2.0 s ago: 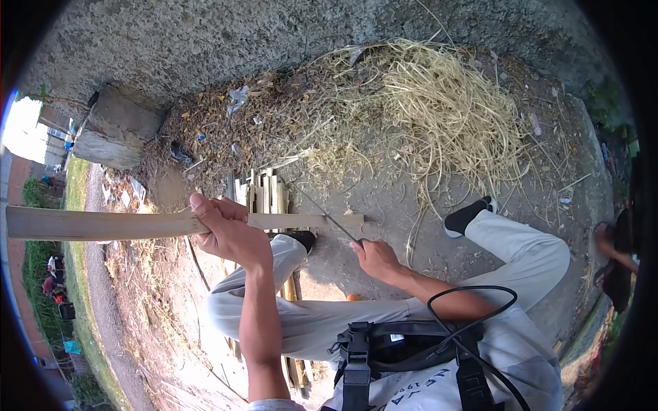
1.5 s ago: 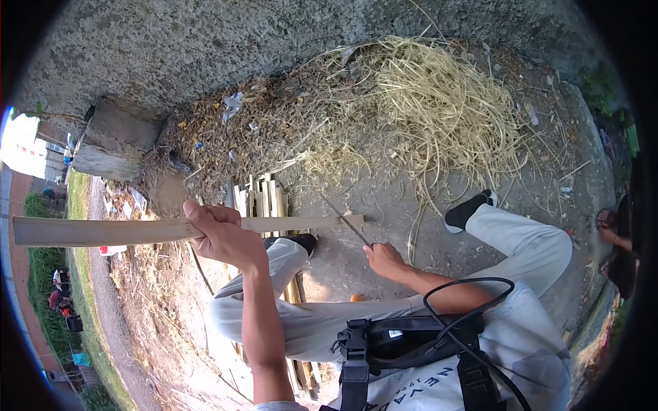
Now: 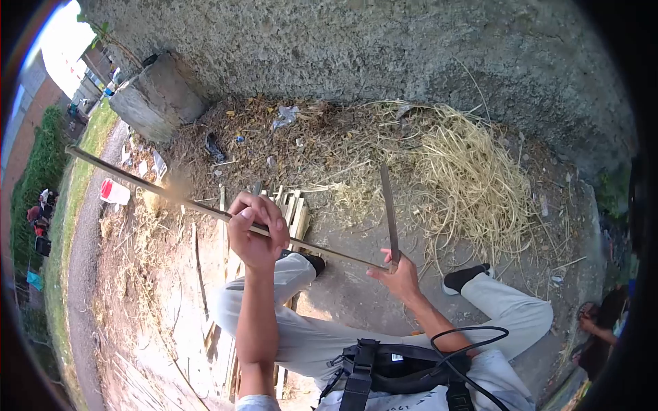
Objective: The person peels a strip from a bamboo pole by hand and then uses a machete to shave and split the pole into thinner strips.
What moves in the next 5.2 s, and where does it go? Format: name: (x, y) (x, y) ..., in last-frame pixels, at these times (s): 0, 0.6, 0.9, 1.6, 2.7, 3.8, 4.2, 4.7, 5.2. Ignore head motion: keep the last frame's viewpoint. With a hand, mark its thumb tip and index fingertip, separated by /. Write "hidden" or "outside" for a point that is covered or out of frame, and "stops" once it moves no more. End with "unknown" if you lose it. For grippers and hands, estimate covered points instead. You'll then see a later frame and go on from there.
long flat bamboo strip: (224, 216) (289, 170) (295, 168) (292, 180) (288, 193) (342, 148) (526, 190) (410, 252) (362, 221)
machete with wooden handle: (391, 218) (373, 231) (379, 229) (367, 236) (366, 237) (384, 223) (487, 197) (443, 223) (359, 282)
left hand: (244, 209)/(261, 214) (308, 184)/(311, 173) (320, 191)/(319, 178) (271, 176)/(270, 172) (252, 180)/(259, 182) (204, 182)/(224, 185) (383, 296)/(373, 285) (400, 250)/(395, 220) (291, 170)/(317, 211)
right hand: (372, 268)/(386, 265) (370, 280)/(383, 277) (373, 278)/(386, 276) (375, 284)/(385, 278) (374, 285)/(384, 279) (383, 274)/(390, 270) (451, 226)/(456, 228) (425, 232)/(420, 242) (369, 308)/(374, 311)

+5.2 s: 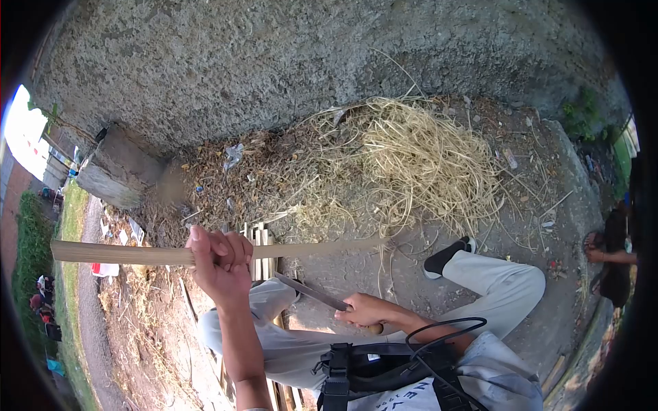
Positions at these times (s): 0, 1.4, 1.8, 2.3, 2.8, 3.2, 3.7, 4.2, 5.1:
long flat bamboo strip: (257, 252) (212, 204) (200, 210) (216, 240) (254, 257) (252, 268) (258, 267) (252, 264) (241, 254)
machete with wooden handle: (321, 296) (331, 231) (324, 244) (338, 248) (327, 250) (332, 253) (334, 252) (336, 254) (354, 269)
left hand: (186, 229)/(215, 254) (202, 193)/(242, 220) (195, 214)/(244, 219) (191, 258)/(256, 251) (156, 279)/(209, 269) (155, 297)/(208, 283) (159, 311)/(218, 294) (152, 297)/(208, 285) (146, 269)/(196, 264)
right hand: (336, 318)/(345, 319) (347, 259)/(348, 267) (341, 277)/(341, 283) (347, 272)/(351, 284) (337, 274)/(343, 285) (340, 275)/(345, 286) (342, 274)/(346, 283) (342, 274)/(347, 283) (357, 286)/(359, 292)

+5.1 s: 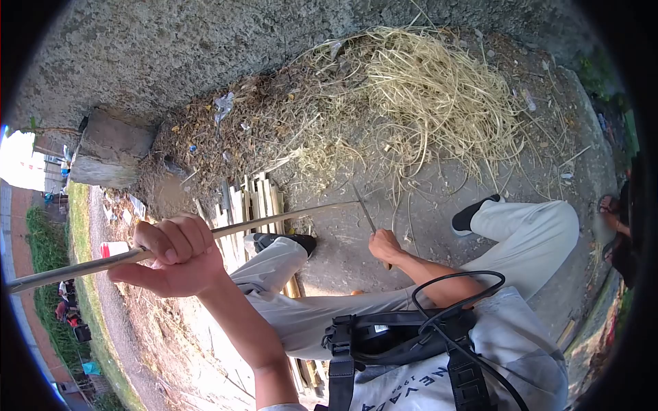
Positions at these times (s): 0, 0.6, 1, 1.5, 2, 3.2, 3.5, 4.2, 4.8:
long flat bamboo strip: (220, 232) (202, 227) (197, 230) (195, 230) (199, 243) (237, 259) (234, 254) (224, 243) (230, 244)
machete with wooden handle: (368, 217) (363, 213) (372, 217) (375, 219) (299, 214) (346, 203) (282, 200) (306, 198) (303, 198)
left hand: (109, 279)/(163, 258) (105, 261)/(152, 245) (106, 262)/(150, 245) (106, 260)/(148, 247) (117, 258)/(155, 271) (162, 285)/(187, 297) (157, 276)/(183, 291) (148, 249)/(177, 273) (156, 253)/(180, 274)
right hand: (373, 236)/(376, 243) (369, 232)/(374, 240) (381, 235)/(385, 241) (385, 242)/(389, 245) (328, 239)/(336, 244) (354, 228)/(361, 240) (317, 236)/(323, 246) (334, 221)/(328, 219) (331, 234)/(331, 217)

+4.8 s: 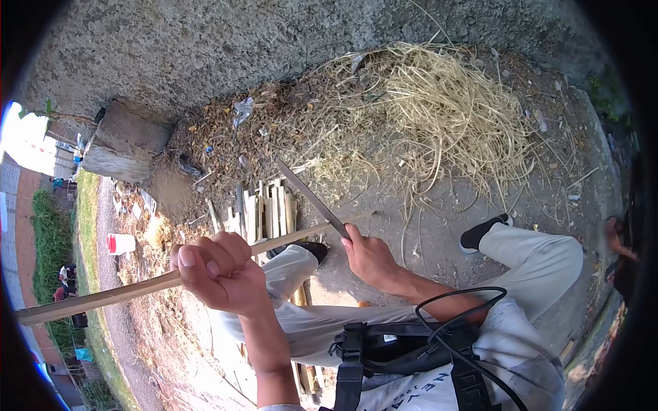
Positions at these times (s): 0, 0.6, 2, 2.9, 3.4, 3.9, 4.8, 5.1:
long flat bamboo strip: (257, 248) (271, 253) (255, 246) (242, 245) (244, 246) (238, 247) (230, 243) (231, 243)
machete with wooden handle: (321, 208) (352, 209) (316, 208) (314, 211) (324, 211) (344, 216) (346, 211) (372, 216)
left hand: (183, 251)/(204, 273) (194, 264)/(217, 283) (172, 254)/(204, 274) (162, 246)/(192, 269) (163, 250)/(192, 273) (162, 249)/(190, 270) (156, 238)/(182, 258) (162, 231)/(187, 256)
right hand: (345, 244)/(347, 228) (373, 241)/(367, 212) (353, 250)/(342, 220) (355, 250)/(341, 224) (359, 248)/(350, 223) (369, 245)/(360, 222) (374, 247)/(366, 221) (392, 249)/(386, 224)

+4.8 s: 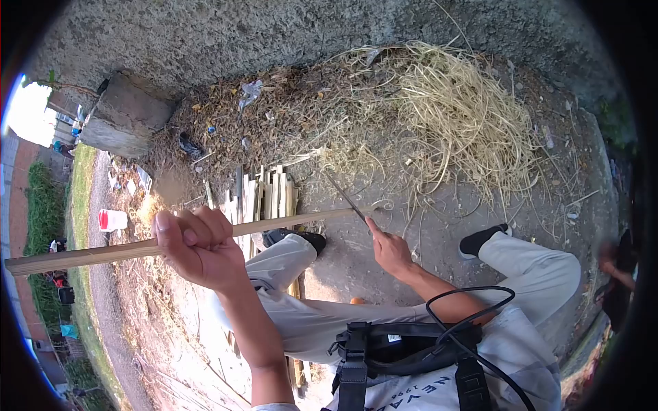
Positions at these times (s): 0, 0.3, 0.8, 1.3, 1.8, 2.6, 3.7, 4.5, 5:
long flat bamboo strip: (239, 229) (243, 230) (226, 226) (229, 226) (226, 227) (223, 223) stops
machete with wooden handle: (353, 204) (377, 212) (377, 214) (369, 214) (372, 216) (382, 215) (378, 213) (380, 214) (385, 217)
left hand: (155, 218)/(183, 244) (163, 211)/(189, 241) (147, 206)/(175, 239) (148, 209)/(175, 239) (145, 215)/(173, 238) (146, 207)/(174, 234) (145, 217)/(167, 245) (145, 214)/(168, 242) (146, 210)/(169, 238)
right hand: (378, 244)/(372, 216) (394, 247)/(390, 222) (396, 248)/(389, 224) (392, 250)/(382, 223) (394, 250)/(384, 225) (399, 250)/(390, 226) stops

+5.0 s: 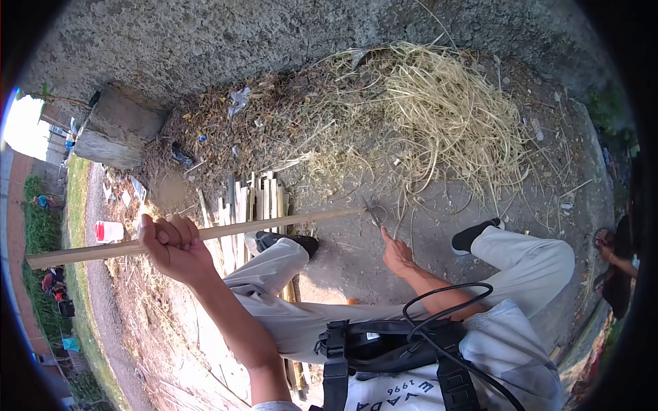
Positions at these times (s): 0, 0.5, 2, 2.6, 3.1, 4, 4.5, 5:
left hand: (140, 220)/(161, 245) (140, 218)/(160, 242) (138, 220)/(158, 245) (140, 220)/(160, 246) (146, 234)/(164, 258) (142, 228)/(163, 256) (140, 224)/(159, 248) (141, 225)/(163, 248)

